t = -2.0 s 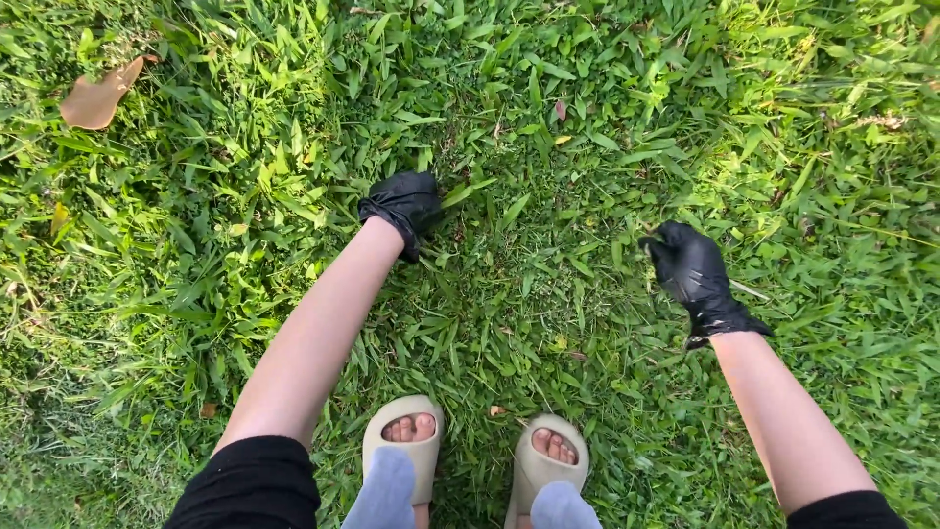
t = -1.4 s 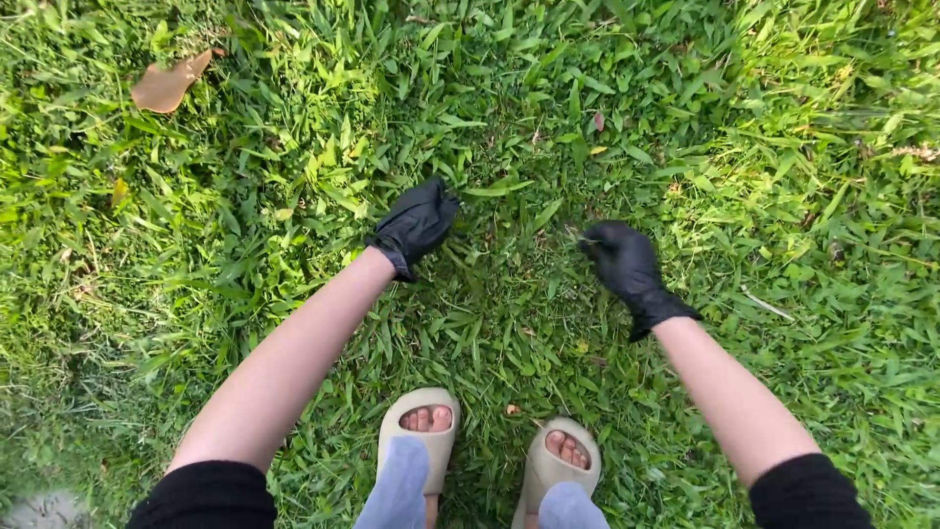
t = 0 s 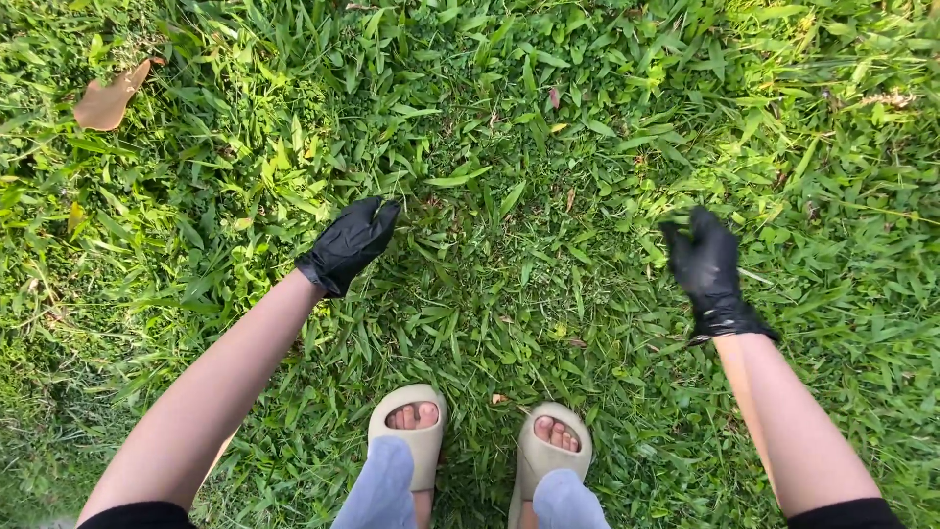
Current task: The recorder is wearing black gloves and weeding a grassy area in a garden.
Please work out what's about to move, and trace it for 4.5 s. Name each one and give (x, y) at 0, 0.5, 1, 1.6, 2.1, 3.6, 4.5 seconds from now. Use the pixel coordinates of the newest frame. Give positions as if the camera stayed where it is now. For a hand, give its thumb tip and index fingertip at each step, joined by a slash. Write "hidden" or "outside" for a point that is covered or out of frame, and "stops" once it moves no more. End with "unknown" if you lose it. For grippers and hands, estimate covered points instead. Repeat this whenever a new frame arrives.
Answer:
clump of green weed leaves: hidden hidden (489, 287) (631, 190) hidden hidden hidden
left hand: (395, 209)/(382, 215) (372, 234)/(361, 180) (416, 245)/(398, 240) (420, 289)/(412, 282) (428, 155)/(408, 134) (333, 117)/(326, 113) (222, 62)/(216, 67)
right hand: (663, 224)/(682, 230) (485, 275)/(467, 273) (517, 301)/(492, 281) (612, 210)/(610, 194) (737, 117)/(736, 106) (475, 96)/(476, 85) (528, 119)/(523, 114)

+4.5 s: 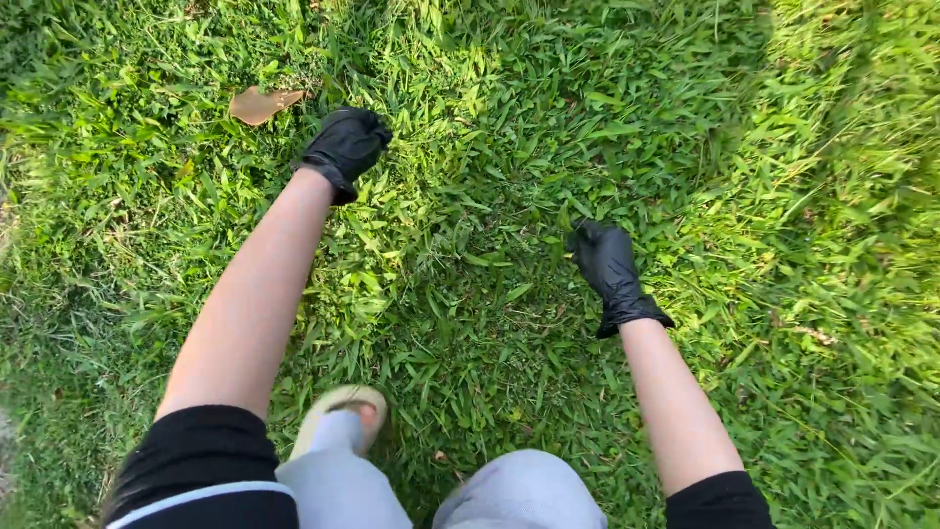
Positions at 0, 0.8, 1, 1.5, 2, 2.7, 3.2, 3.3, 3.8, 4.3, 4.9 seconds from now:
left hand: (388, 132)/(379, 134) (442, 211)/(439, 211) (447, 219)/(450, 216) (425, 229)/(427, 220) (460, 114)/(444, 110) (435, 191)/(444, 176) (453, 176)/(456, 181) (453, 174)/(457, 176) (445, 175)/(447, 174) (553, 168)/(556, 153) (537, 229)/(543, 220)
right hand: (579, 232)/(575, 228) (581, 233)/(585, 202) (581, 227)/(588, 200) (552, 219)/(560, 195) (638, 230)/(644, 232) (475, 106)/(482, 89) (505, 145)/(495, 132) (540, 159)/(536, 146) (559, 215)/(559, 191) (640, 249)/(649, 240) (615, 247)/(619, 225)

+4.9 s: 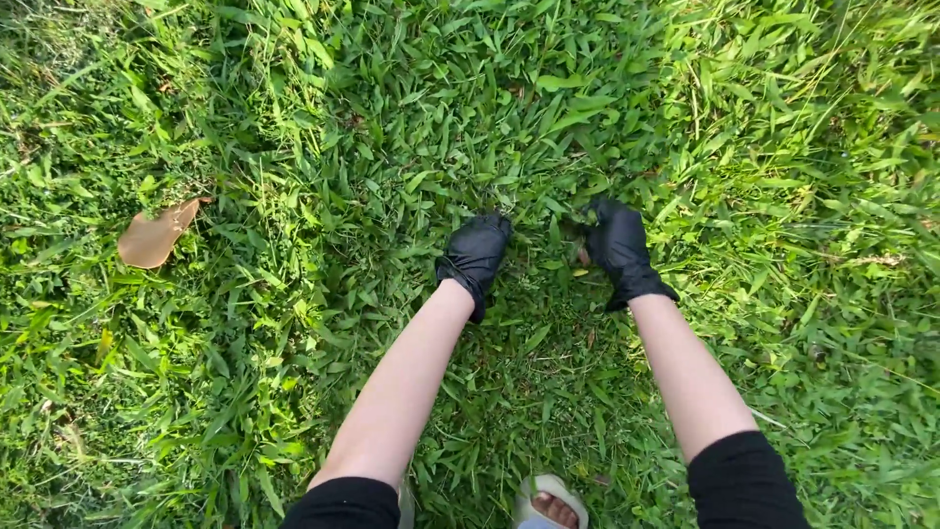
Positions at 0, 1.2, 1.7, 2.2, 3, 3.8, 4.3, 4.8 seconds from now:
left hand: (500, 237)/(504, 223) (538, 298)/(540, 287) (488, 240)/(482, 229) (539, 257)/(542, 198) (530, 245)/(529, 227) (501, 273)/(497, 269) (498, 198)/(492, 192) (501, 215)/(498, 210)
right hand: (588, 232)/(587, 208) (614, 284)/(611, 265) (547, 251)/(547, 225) (634, 299)/(632, 286) (641, 237)/(641, 233) (595, 223)/(603, 204) (669, 253)/(679, 237) (619, 230)/(620, 216)

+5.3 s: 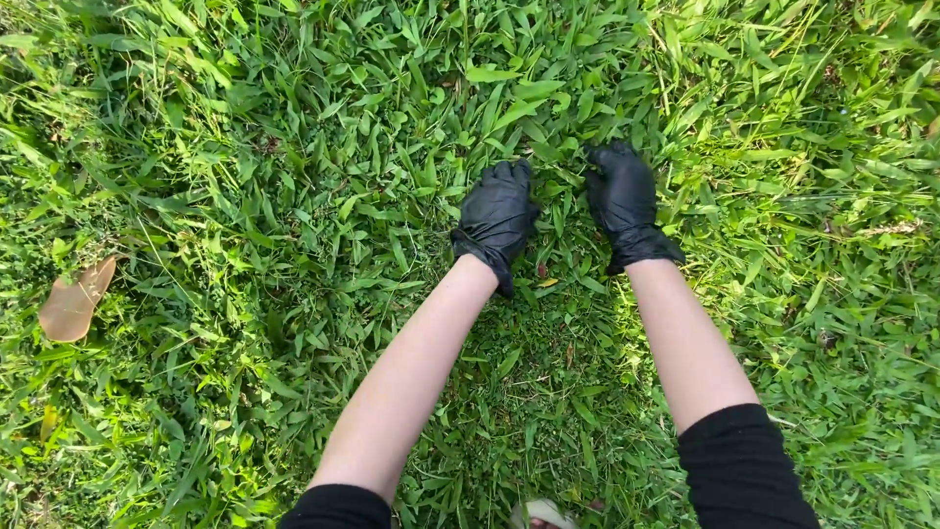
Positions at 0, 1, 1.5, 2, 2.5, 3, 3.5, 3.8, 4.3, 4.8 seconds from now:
broad-leaved weed sprig: hidden (563, 187) (676, 213) hidden hidden hidden hidden hidden hidden hidden
small green weed sprig: hidden hidden hidden hidden hidden hidden hidden (486, 242) (544, 266) hidden
left hand: (539, 210)/(524, 164) (495, 256)/(506, 240) (541, 231)/(534, 195) (539, 232)/(534, 234) (543, 273)/(541, 259) (468, 230)/(463, 218) (468, 239)/(461, 226) (451, 260)/(447, 248) (428, 262)/(424, 240) (445, 279)/(424, 235)
right hand: (587, 175)/(588, 147) (564, 198)/(567, 186) (668, 238)/(675, 217) (556, 229)/(551, 214) (614, 312)/(607, 297) (570, 237)/(580, 220) (588, 256)/(588, 237) (501, 239)/(505, 221) (569, 292)/(558, 279) (483, 236)/(470, 223)

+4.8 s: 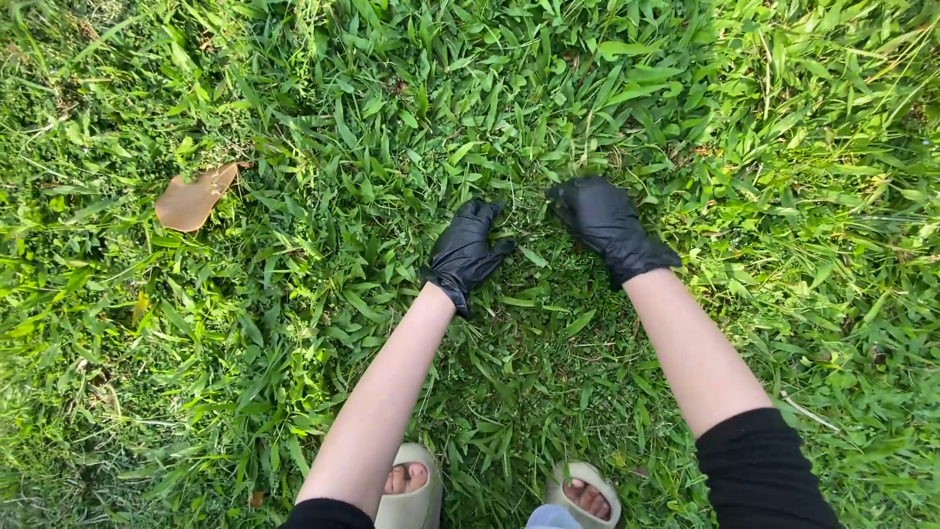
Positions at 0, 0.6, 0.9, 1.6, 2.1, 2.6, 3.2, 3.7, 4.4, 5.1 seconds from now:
tuft of green grass blades: hidden hidden hidden hidden hidden hidden hidden hidden (734, 297) (810, 305)
left hand: (514, 244)/(501, 199) (506, 233)/(501, 196) (545, 296)/(540, 277) (526, 316)/(516, 309) (499, 232)/(492, 226) (508, 270)/(513, 251) (602, 306)/(598, 274) (581, 291)/(588, 276) (601, 275)/(610, 220) (598, 274)/(610, 220)
right hand: (558, 210)/(547, 195) (675, 263)/(682, 231) (548, 297)/(553, 259) (566, 305)/(571, 298) (616, 271)/(622, 248) (566, 309)/(571, 301) (750, 305)/(782, 278) (670, 286)/(680, 268) (730, 302)/(746, 291) (790, 330)/(811, 304)

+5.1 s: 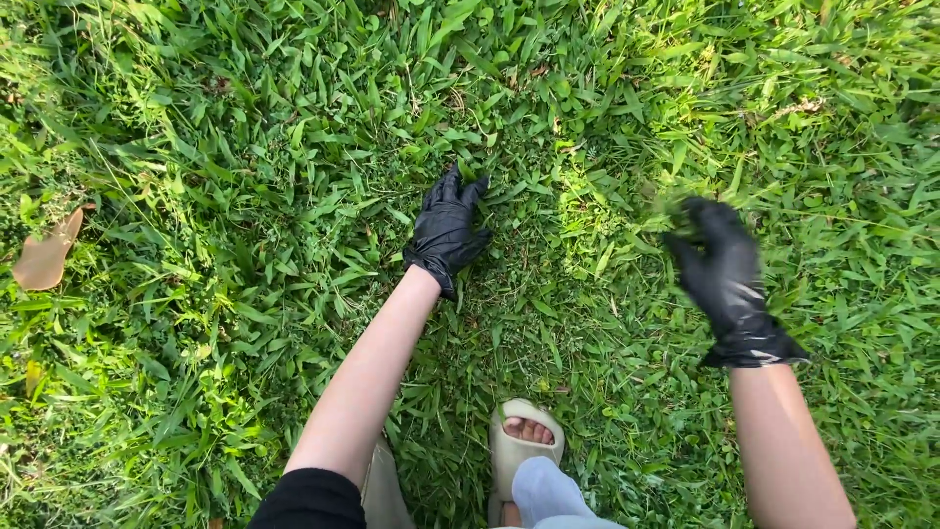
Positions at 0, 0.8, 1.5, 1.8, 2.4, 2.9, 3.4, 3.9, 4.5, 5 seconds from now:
thin weed stalk with roots: hidden hidden hidden hidden hidden (484, 275) (537, 271) (626, 86) hidden hidden
left hand: (490, 235)/(484, 179) (465, 210)/(463, 181) (450, 207)/(451, 184) (432, 197)/(433, 172) (386, 196)/(384, 173) (421, 180)/(419, 159) (378, 190)/(375, 163) (427, 138)/(391, 69) (423, 102)/(417, 67) (431, 110)/(418, 59)
right hand: (664, 239)/(676, 209) (604, 239)/(603, 229) (555, 238)/(545, 224) (613, 208)/(616, 196) (603, 213)/(607, 198) (494, 302)/(488, 273) (556, 275)/(550, 262) (653, 110)/(655, 71) (499, 108)/(498, 95) (592, 102)/(611, 52)

